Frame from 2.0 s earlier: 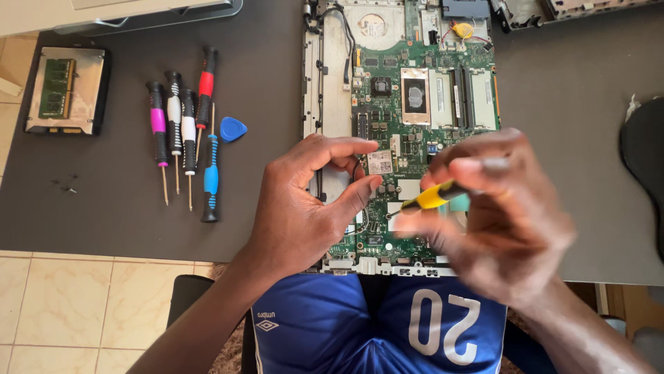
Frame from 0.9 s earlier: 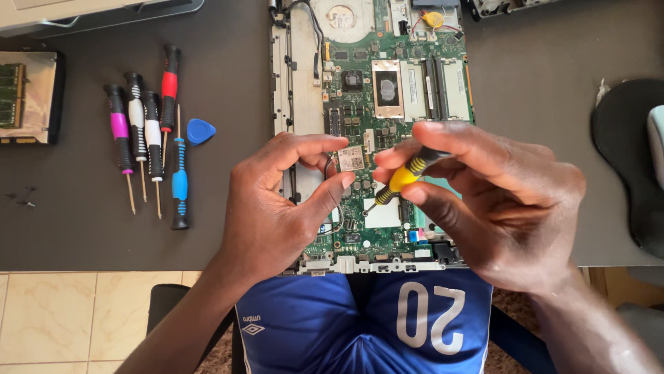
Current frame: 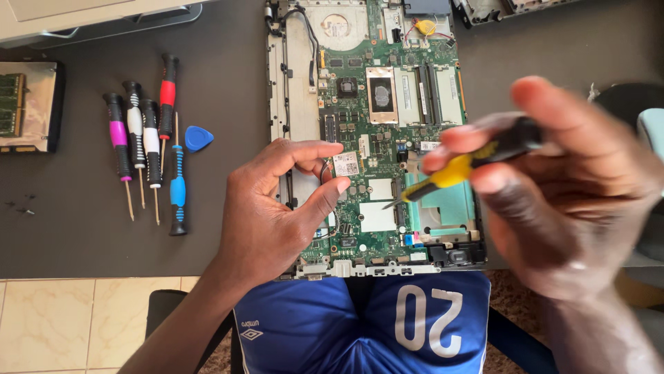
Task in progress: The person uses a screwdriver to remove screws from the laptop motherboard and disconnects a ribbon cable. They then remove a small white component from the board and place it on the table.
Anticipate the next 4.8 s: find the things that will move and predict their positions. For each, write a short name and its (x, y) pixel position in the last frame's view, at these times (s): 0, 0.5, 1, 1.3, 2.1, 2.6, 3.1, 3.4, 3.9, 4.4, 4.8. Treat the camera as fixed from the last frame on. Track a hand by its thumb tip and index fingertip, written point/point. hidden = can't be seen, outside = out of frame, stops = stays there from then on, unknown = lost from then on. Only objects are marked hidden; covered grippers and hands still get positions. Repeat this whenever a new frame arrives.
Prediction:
yellow and black screwdriver: (454, 171) (399, 217) (393, 225) (398, 216) (389, 219) (389, 215) (389, 216) (391, 216) (507, 154) outside outside
small white-labelled Wi-Fi card: (345, 164) (343, 160) (342, 161) (344, 161) (343, 158) (343, 158) (344, 159) (344, 158) (345, 157) (346, 148) (348, 145)
left hand: (344, 185)/(337, 150) (341, 182)/(334, 145) (340, 182)/(335, 146) (340, 182)/(335, 146) (340, 182)/(335, 144) (340, 181)/(335, 144) (341, 180)/(336, 143) (341, 180)/(336, 145) (341, 179)/(337, 144) (344, 172)/(339, 135) (342, 169)/(339, 131)
right hand: (491, 177)/(520, 97) (363, 226)/(370, 214) (369, 235)/(357, 210) (362, 231)/(371, 211) (374, 233)/(363, 212) (368, 227)/(369, 212) (358, 229)/(366, 204) (374, 228)/(365, 210) (454, 156)/(450, 138) (427, 9)/outside outside

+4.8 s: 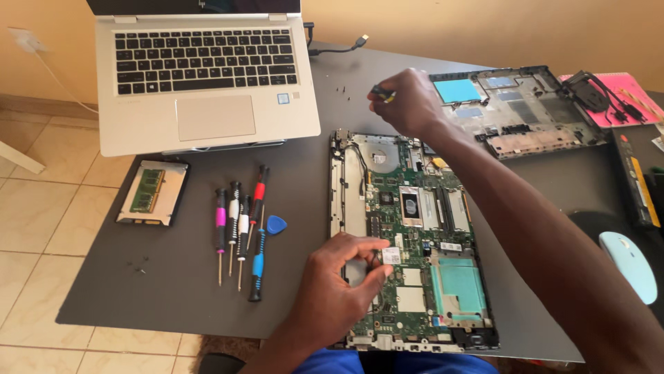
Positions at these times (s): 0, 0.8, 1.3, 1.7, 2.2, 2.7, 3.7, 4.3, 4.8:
yellow and black screwdriver: (384, 95) (446, 99) (495, 272) (468, 296) (462, 293) (459, 293) (460, 297) stops
small white-labelled Wi-Fi card: (391, 256) (398, 266) (414, 299) (412, 317) (408, 317) stops
left hand: (385, 272)/(386, 245) (394, 283)/(395, 254) (402, 311)/(414, 283) (396, 305)/(412, 288) (391, 298)/(403, 288) stops
right hand: (372, 104)/(373, 99) (432, 110)/(426, 115) (485, 305)/(477, 276) (452, 355)/(439, 309) (459, 362)/(438, 312) (455, 360)/(437, 312) (454, 359)/(434, 317) (461, 359)/(437, 320) (463, 359)/(438, 320)

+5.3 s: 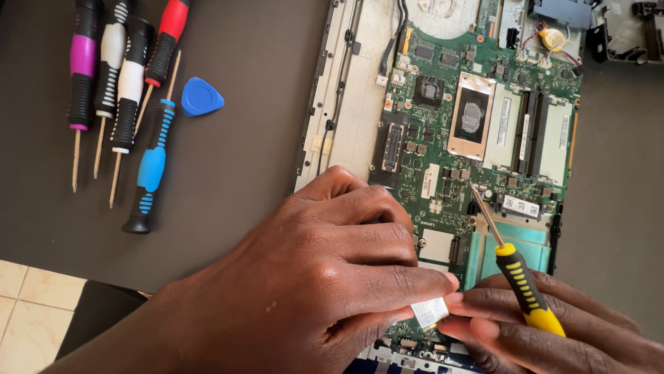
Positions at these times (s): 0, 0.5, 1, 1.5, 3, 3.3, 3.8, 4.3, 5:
yellow and black screwdriver: (522, 285) (523, 284) (521, 283) (519, 283) (513, 283) (515, 283) (516, 284) (527, 276) (603, 288)
small white-labelled Wi-Fi card: (430, 311) (430, 311) (430, 310) (430, 311) (430, 311) (429, 311) (432, 313) (450, 298) (419, 266)
left hand: (424, 310)/(452, 296) (422, 313)/(451, 296) (420, 312)/(449, 295) (421, 313)/(451, 299) (419, 318)/(452, 298) (414, 318)/(452, 298) (416, 324)/(449, 295) (434, 314)/(455, 255) (409, 297)/(413, 230)
right hand: (478, 353)/(483, 308) (493, 360)/(479, 312) (477, 354)/(483, 308) (471, 350)/(476, 302) (454, 343)/(472, 303) (450, 341)/(476, 304) (456, 339)/(479, 305) (473, 331)/(481, 294) outside/(633, 277)

